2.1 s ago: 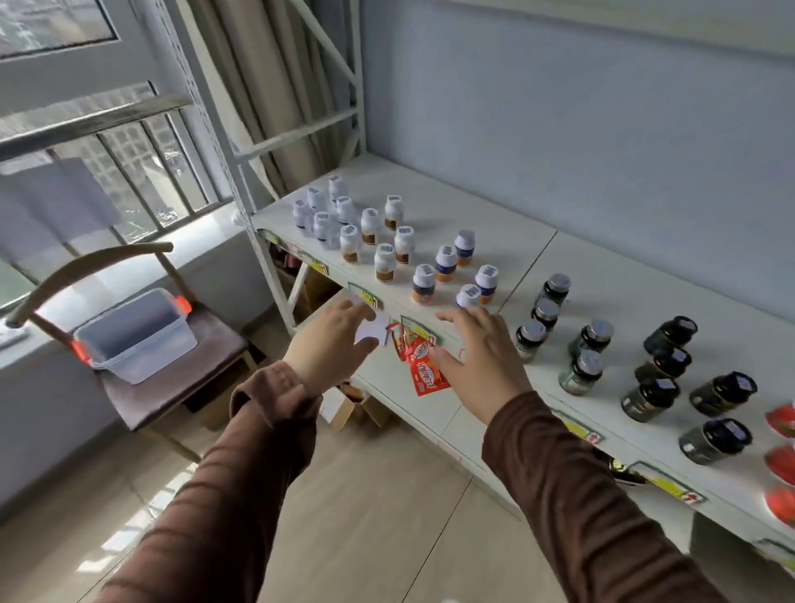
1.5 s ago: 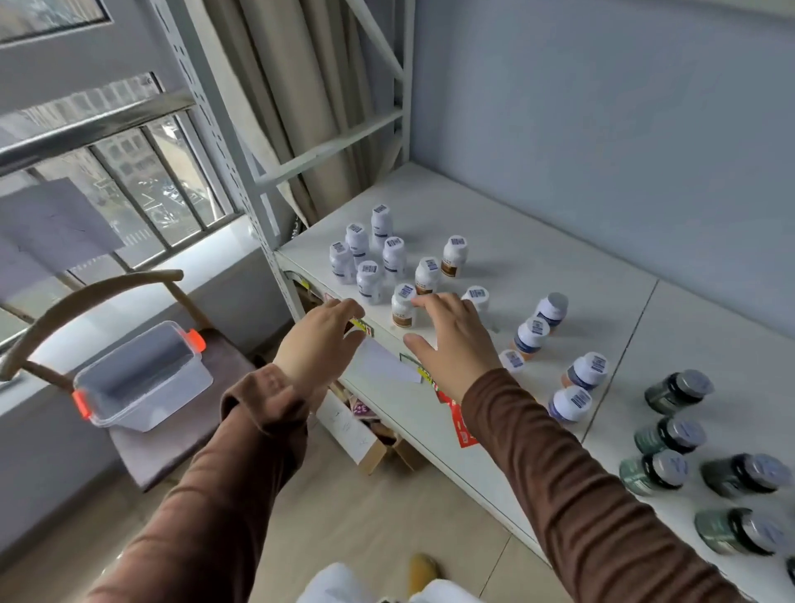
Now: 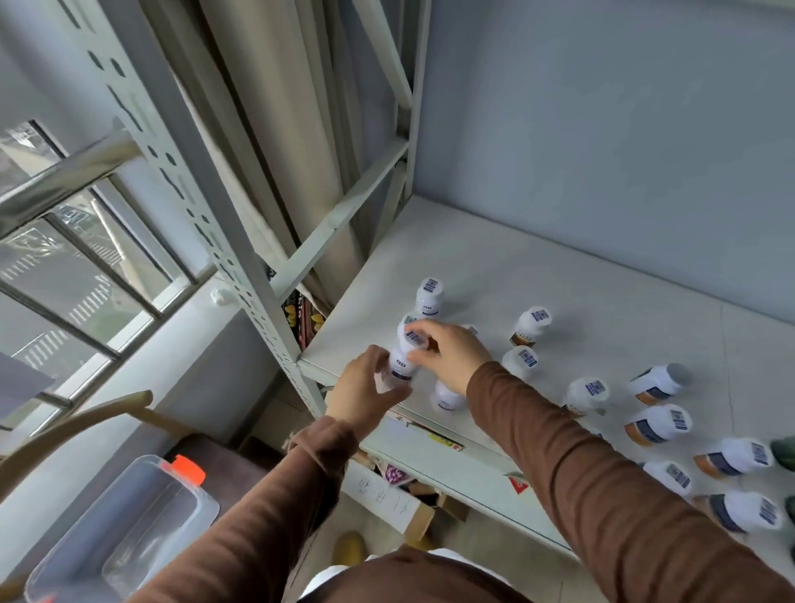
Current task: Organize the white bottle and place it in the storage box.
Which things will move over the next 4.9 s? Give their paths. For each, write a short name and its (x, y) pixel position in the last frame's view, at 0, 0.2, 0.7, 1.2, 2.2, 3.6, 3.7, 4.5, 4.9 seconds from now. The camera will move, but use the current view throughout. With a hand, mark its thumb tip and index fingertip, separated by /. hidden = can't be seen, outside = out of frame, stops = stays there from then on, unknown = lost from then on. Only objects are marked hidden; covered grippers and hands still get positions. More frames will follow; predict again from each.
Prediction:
white bottle with blue stripe: (404, 356) (417, 340) (436, 321) (405, 345) (402, 367) stops
white bottle with blue stripe: (408, 328) (408, 328) hidden hidden (410, 331) (420, 284) (418, 307) (416, 332) (416, 332)
left hand: (410, 387)/(393, 364) (424, 371)/(403, 349) (420, 325)/(461, 346) (413, 382)/(395, 346) (393, 338)/(392, 318) (423, 322)/(408, 293) (396, 331)/(399, 304) (410, 292)/(410, 266) (416, 306)/(414, 283)
right hand: (409, 353)/(406, 331) (432, 325)/(424, 306) (435, 268)/(445, 290) (416, 333)/(415, 314) (408, 334)/(408, 312) (423, 276)/(422, 256) (418, 304)/(418, 283) (447, 296)/(451, 267) (421, 293)/(431, 276)

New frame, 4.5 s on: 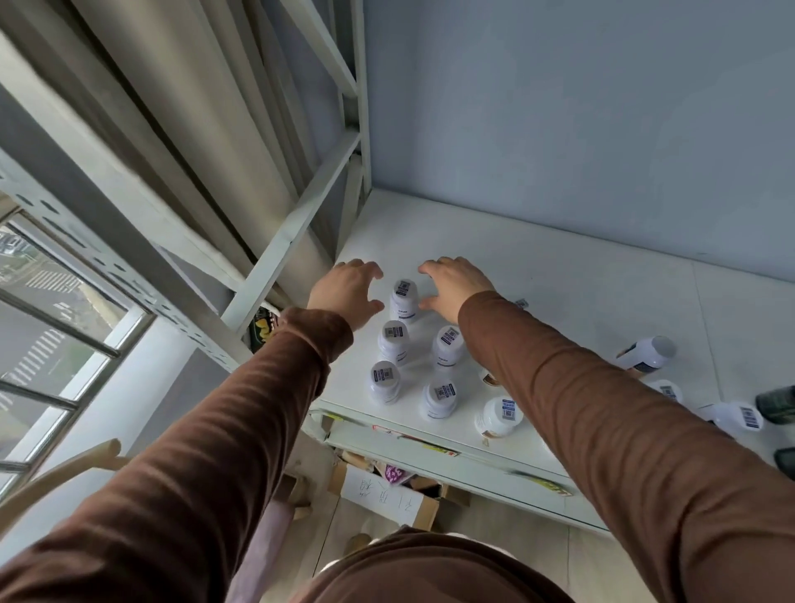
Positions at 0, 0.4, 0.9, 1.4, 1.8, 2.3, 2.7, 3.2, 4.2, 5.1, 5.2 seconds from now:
white bottle with blue stripe: (404, 298) (402, 290) (394, 238) (403, 253) (411, 282) (415, 304) stops
white bottle with blue stripe: (440, 398) (440, 398) (440, 398) (440, 398) (440, 398) (440, 398) (440, 398) (450, 402) (463, 396) (481, 422) (481, 422)
left hand: (382, 299)/(379, 271) (391, 311)/(385, 287) (376, 239)/(409, 254) (414, 280)/(400, 258) (383, 298)/(370, 270) (389, 326)/(382, 304) (424, 383)/(414, 359) (471, 436)/(438, 405) (481, 420)/(445, 395) (431, 395)/(424, 362) (433, 370)/(425, 339)
right hand: (421, 298)/(423, 266) (394, 299)/(402, 278) (386, 181)/(418, 211) (415, 219)/(398, 205) (405, 281)/(414, 260) (427, 294)/(426, 272) (455, 380)/(437, 364) (476, 391)/(452, 376) (474, 384)/(456, 351) (453, 371)/(457, 351) (468, 340)/(468, 324)

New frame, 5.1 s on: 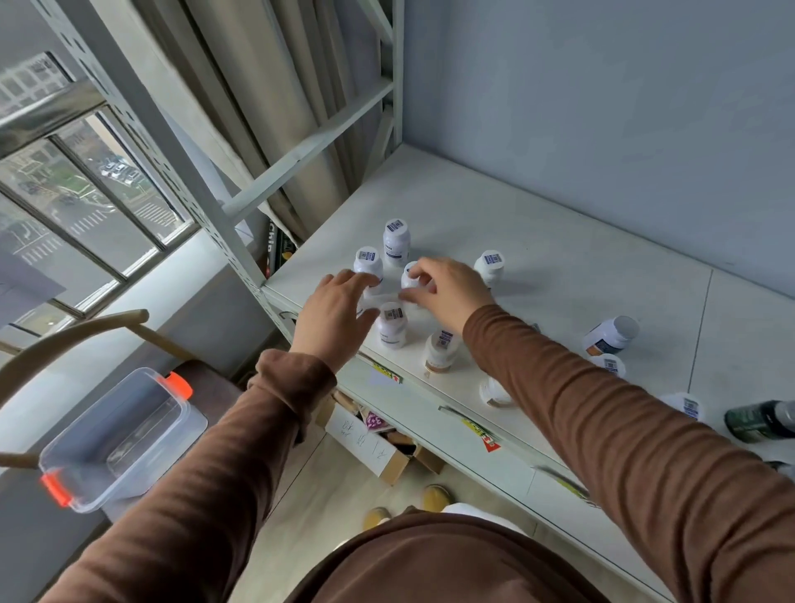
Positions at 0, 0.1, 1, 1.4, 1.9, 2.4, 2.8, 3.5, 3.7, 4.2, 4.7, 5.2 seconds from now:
white bottle with blue stripe: (411, 279) (411, 279) (456, 222) (452, 218) (430, 239) (418, 285) stops
white bottle with brown label: (441, 349) (441, 349) (441, 349) (441, 349) (441, 349) (441, 349) (441, 349) (435, 349) (441, 341) (459, 339) (451, 344) (446, 352)
left hand: (375, 306)/(376, 278) (382, 286)/(383, 260) (441, 230)/(456, 240) (433, 225)/(457, 235) (437, 274)/(414, 239) (395, 284)/(396, 271) (419, 307)/(418, 274) (427, 385)/(415, 347) (450, 379)/(433, 341) (447, 334)/(488, 367) (456, 378)/(442, 349) (418, 384)/(410, 355)
right hand: (400, 292)/(412, 279) (422, 270)/(429, 258) (446, 171)/(471, 196) (448, 164)/(457, 189) (439, 225)/(443, 209) (422, 283)/(419, 267) (455, 305)/(457, 275) (444, 351)/(438, 326) (462, 336)/(451, 312) (462, 280)/(489, 302) (460, 335)/(458, 311) (440, 358)/(446, 330)

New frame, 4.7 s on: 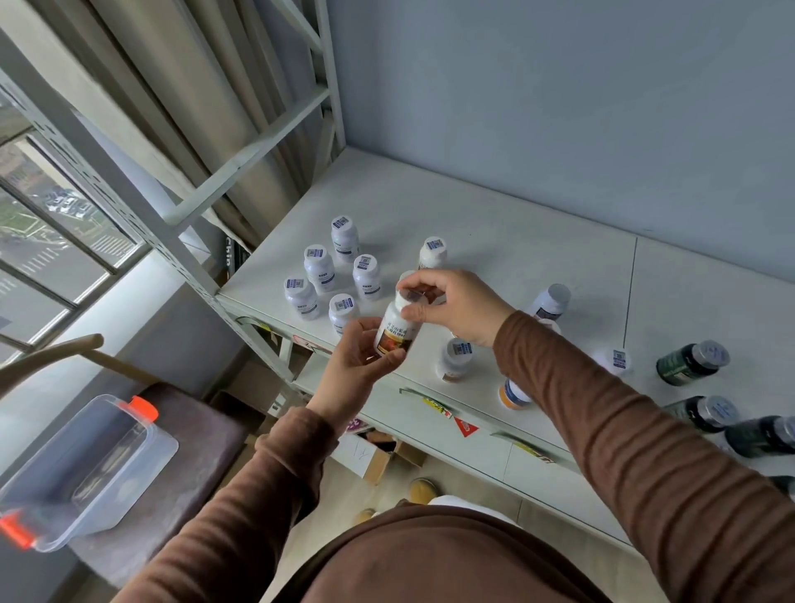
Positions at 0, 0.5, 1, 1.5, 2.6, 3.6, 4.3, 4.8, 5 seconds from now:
white bottle with brown label: (403, 284) (403, 284) (403, 284) (416, 249) (414, 241) (416, 301) stops
white bottle with brown label: (432, 254) (432, 254) (432, 254) (432, 254) (432, 254) (432, 254) (443, 219) (443, 195) (432, 194)
left hand: (403, 354)/(389, 330) (372, 366)/(363, 341) (393, 293)/(387, 267) (420, 282)/(403, 268) (429, 273)/(402, 241) (408, 253)/(405, 232) (437, 254)/(422, 225) (416, 209)/(446, 234) (407, 207)/(450, 235)
right hand: (402, 313)/(399, 291) (391, 340)/(395, 314) (415, 289)/(417, 259) (413, 238)/(421, 238) (419, 218)/(419, 212) (440, 247)/(447, 225) (454, 212)/(451, 196) (445, 147)/(457, 167) (432, 138)/(452, 161)

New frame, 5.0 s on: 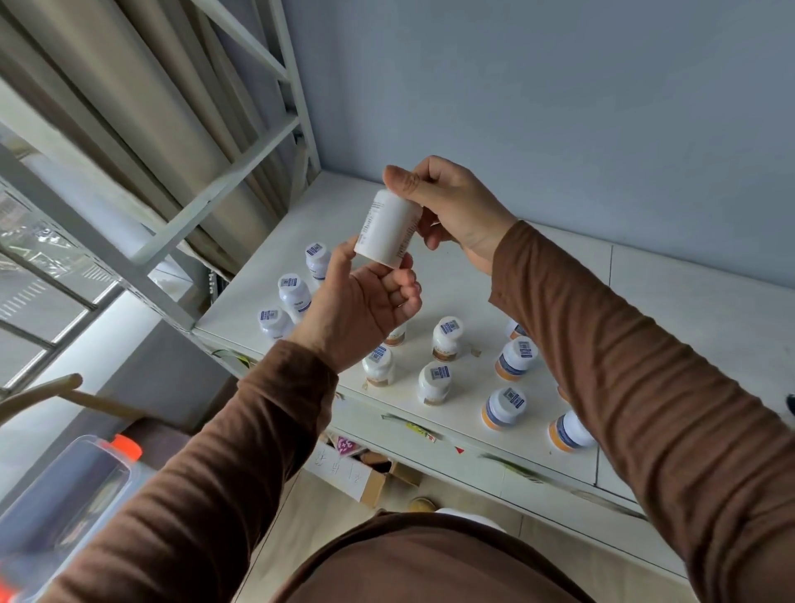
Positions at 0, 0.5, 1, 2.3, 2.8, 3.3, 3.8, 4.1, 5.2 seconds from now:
white bottle with brown label: (389, 226) (396, 244) (412, 281) stops
white bottle with brown label: (435, 382) (435, 382) (435, 382) (438, 384) (469, 370) (475, 358) (454, 372) (446, 385) (455, 390)
white bottle with brown label: (447, 337) (447, 337) (447, 337) (447, 337) (447, 337) (447, 337) (447, 337) (447, 337) (459, 326)
left hand: (368, 239)/(413, 264) (406, 280)/(371, 252) (364, 285)/(373, 271) (436, 415)/(414, 384) (455, 383)/(476, 381) (500, 391)/(465, 368) (441, 420)/(414, 387) (431, 424)/(409, 395) (446, 337)/(431, 313)
right hand: (384, 172)/(409, 192) (411, 226)/(407, 208) (410, 280)/(412, 261) (444, 388)/(422, 365) (461, 330)/(477, 336) (478, 322)/(456, 319) (449, 378)/(450, 349) (439, 395)/(448, 365) (457, 319)/(454, 303)

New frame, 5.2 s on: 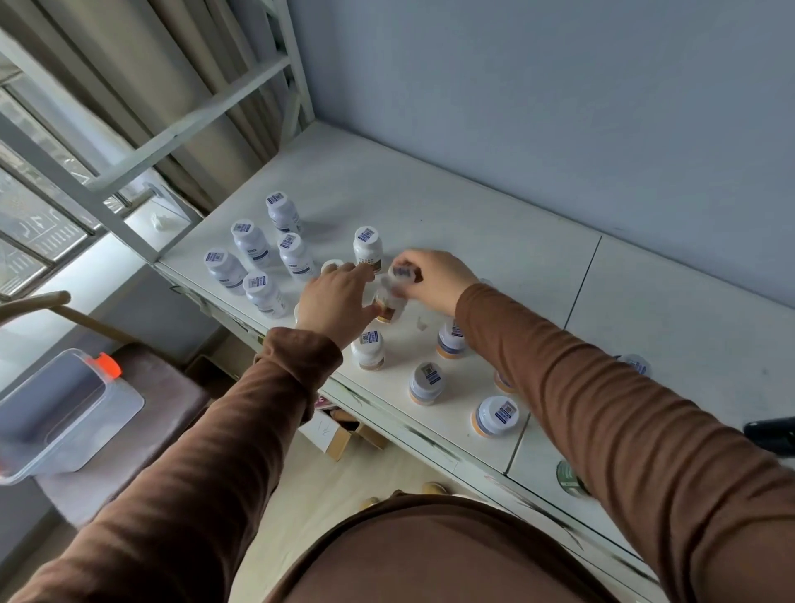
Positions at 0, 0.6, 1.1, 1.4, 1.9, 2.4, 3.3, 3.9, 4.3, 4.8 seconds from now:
white bottle with brown label: (393, 293) (413, 233) (416, 244) (411, 259) (395, 303) (395, 311) stops
white bottle with blue and orange label: (426, 383) (426, 383) (426, 383) (426, 383) (426, 383) (426, 383) (442, 377) (490, 408) (452, 403) (431, 384)
left hand: (380, 303)/(370, 277) (392, 247)/(437, 259) (433, 288)/(396, 260) (430, 303)/(387, 265) (352, 301)/(361, 284) (400, 340)/(399, 310) (436, 406)/(436, 397) (505, 455)/(477, 422) (467, 451)/(428, 418) (413, 436)/(395, 395)
right hand: (392, 286)/(395, 270) (416, 179)/(436, 197) (441, 213)/(410, 191) (418, 230)/(409, 214) (396, 303)/(392, 286) (435, 316)/(430, 292) (449, 346)/(468, 366) (508, 379)/(501, 376) (475, 396)/(468, 366) (425, 402)/(433, 372)

